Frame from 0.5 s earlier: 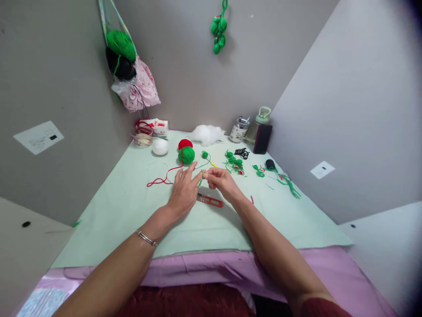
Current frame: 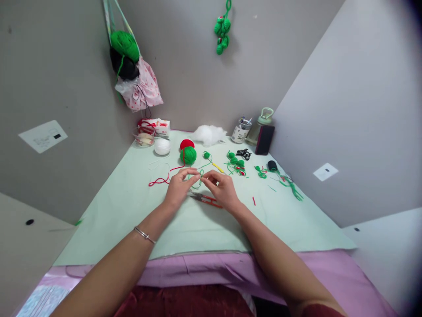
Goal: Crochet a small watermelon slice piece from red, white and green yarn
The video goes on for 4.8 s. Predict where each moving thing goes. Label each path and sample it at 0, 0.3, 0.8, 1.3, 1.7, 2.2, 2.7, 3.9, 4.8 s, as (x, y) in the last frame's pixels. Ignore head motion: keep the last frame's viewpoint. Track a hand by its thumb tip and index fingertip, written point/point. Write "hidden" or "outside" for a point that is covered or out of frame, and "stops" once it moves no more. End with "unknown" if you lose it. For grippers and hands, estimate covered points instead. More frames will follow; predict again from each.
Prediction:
red thread snips: (208, 201) (208, 201) (208, 201) (208, 201) (208, 201) (203, 200) (202, 167) (195, 156) (210, 189)
green yarn strand: (200, 179) (199, 179) (199, 180) (197, 173) (201, 180) (177, 155) (173, 166) (171, 160) (201, 177)
metal yarn needle: (199, 176) (199, 176) (198, 175) (189, 171) (180, 160) (167, 145) (160, 144) (156, 142) (203, 171)
left hand: (198, 174)/(198, 176) (199, 175)/(199, 177) (199, 175)/(197, 178) (187, 171)/(186, 174) (202, 180)/(204, 179) (166, 151)/(167, 153) (159, 151)/(160, 154) (154, 146)/(155, 152) (204, 171)/(200, 181)
right hand: (200, 178)/(204, 183) (201, 179)/(201, 183) (201, 179)/(200, 184) (205, 177)/(204, 180) (202, 178)/(203, 185) (207, 203)/(204, 203) (198, 170)/(200, 171) (191, 156)/(192, 155) (207, 167)/(205, 169)

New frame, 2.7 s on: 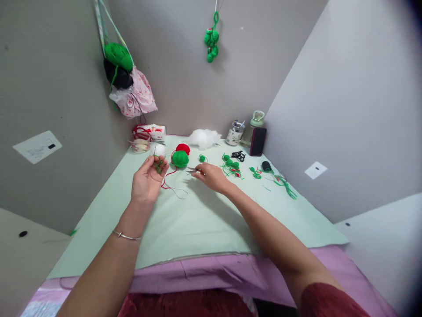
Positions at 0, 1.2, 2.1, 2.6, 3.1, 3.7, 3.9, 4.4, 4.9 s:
red thread snips: (196, 171) (190, 160) (204, 192) stops
small crocheted watermelon piece: (236, 173) (236, 173) (236, 173) (236, 173) (236, 173) (235, 171) (236, 169) (203, 183) (198, 182)
green yarn strand: (168, 171) (166, 165) (196, 180) (228, 185) (228, 187) (234, 185) (235, 184) (214, 193) (206, 191)
metal yarn needle: (155, 150) (151, 149) (198, 174) (242, 156) hidden hidden hidden hidden hidden
left hand: (154, 156)/(155, 160) (149, 152)/(150, 158) (198, 175)/(195, 185) (215, 202)/(212, 210) (212, 195)/(209, 198) (207, 189)/(205, 194) (208, 189)/(205, 193) (206, 185)/(204, 183) (204, 184)/(198, 183)
right hand: (193, 174)/(196, 174) (186, 160)/(187, 159) (202, 170)/(200, 173) (242, 153)/(240, 158) (237, 171)/(241, 168) (244, 165)/(246, 167) (243, 162)/(246, 166) (204, 179)/(206, 182) (200, 180)/(201, 183)

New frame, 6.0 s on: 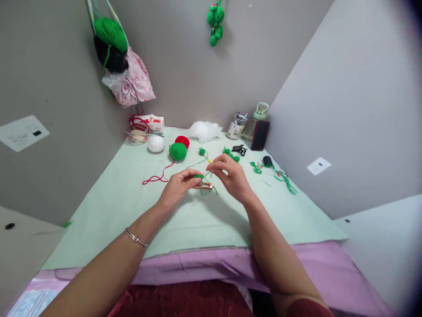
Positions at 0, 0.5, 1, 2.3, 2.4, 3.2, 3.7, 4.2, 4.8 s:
small crocheted watermelon piece: (199, 177) (200, 177) (202, 180) (195, 181) (196, 181) (193, 173) (186, 167) stops
green yarn strand: (208, 186) (207, 189) (209, 191) (200, 193) (200, 193) (198, 190) (209, 169) (216, 163) (217, 166)
metal yarn needle: (206, 173) (205, 175) (206, 178) hidden hidden (201, 170) (239, 151) (262, 142) (254, 141)
left hand: (203, 178)/(203, 177) (204, 178)/(203, 177) (206, 181)/(206, 180) (201, 175)/(198, 179) (201, 175)/(198, 180) (199, 173)/(194, 174) (187, 166)/(186, 163) unknown
right hand: (211, 169)/(206, 171) (210, 170)/(205, 174) (208, 173)/(205, 178) (199, 178)/(195, 182) (200, 176)/(196, 181) (202, 169)/(202, 177) (235, 155)/(233, 162) (261, 141)/(262, 148) (253, 145)/(252, 146)

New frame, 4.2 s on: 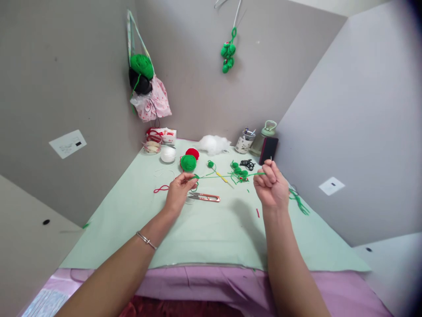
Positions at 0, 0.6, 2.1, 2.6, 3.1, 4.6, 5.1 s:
small crocheted watermelon piece: (197, 179) (197, 179) (209, 190) (206, 186) (208, 189) (210, 191) (208, 188)
green yarn strand: (226, 176) (226, 180) (212, 198) (207, 197) (210, 201) (211, 204) (209, 197)
metal yarn needle: (271, 159) (263, 158) (211, 185) hidden hidden hidden hidden
right hand: (270, 159)/(271, 165) (262, 161)/(261, 162) (212, 183)/(211, 187) (207, 187)/(209, 189) (209, 188)/(210, 191) (212, 191)/(212, 193) (208, 190)/(210, 190)

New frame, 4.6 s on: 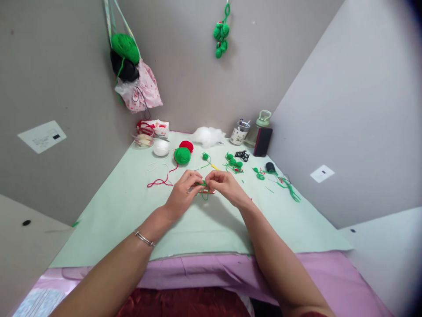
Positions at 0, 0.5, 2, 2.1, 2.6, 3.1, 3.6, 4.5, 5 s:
small crocheted watermelon piece: (204, 183) (202, 180) (203, 182) (203, 182) (205, 185) (206, 187) (207, 189) (201, 180) (195, 181)
green yarn strand: (205, 195) (204, 189) (201, 193) (201, 193) (201, 195) (202, 196) (202, 198) (196, 190) (199, 191)

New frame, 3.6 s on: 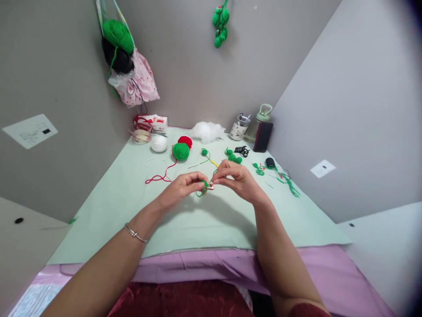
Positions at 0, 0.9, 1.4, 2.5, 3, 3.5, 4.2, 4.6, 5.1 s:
small crocheted watermelon piece: (206, 185) (199, 176) (194, 177) (201, 179) (201, 178) (201, 178) (202, 179) (203, 181) (198, 176)
green yarn strand: (200, 194) (195, 186) (197, 187) (221, 176) (211, 184) (211, 184) (212, 184) (210, 186) (205, 188)
metal yarn needle: (211, 182) (204, 173) hidden (232, 159) (210, 176) (211, 177) (211, 178) (210, 179) (213, 172)
left hand: (209, 185)/(208, 187) (203, 174)/(201, 176) (204, 178)/(199, 178) (207, 182)/(205, 179) (207, 180)/(204, 178) (206, 181)/(204, 180) (206, 182)/(205, 180) (207, 181)/(206, 181) (206, 178)/(201, 178)
right hand: (213, 181)/(211, 184) (208, 173)/(204, 174) (201, 178)/(198, 180) (235, 156)/(235, 159) (213, 173)/(211, 178) (214, 174)/(211, 178) (215, 175)/(212, 179) (211, 175)/(210, 179) (203, 176)/(199, 178)

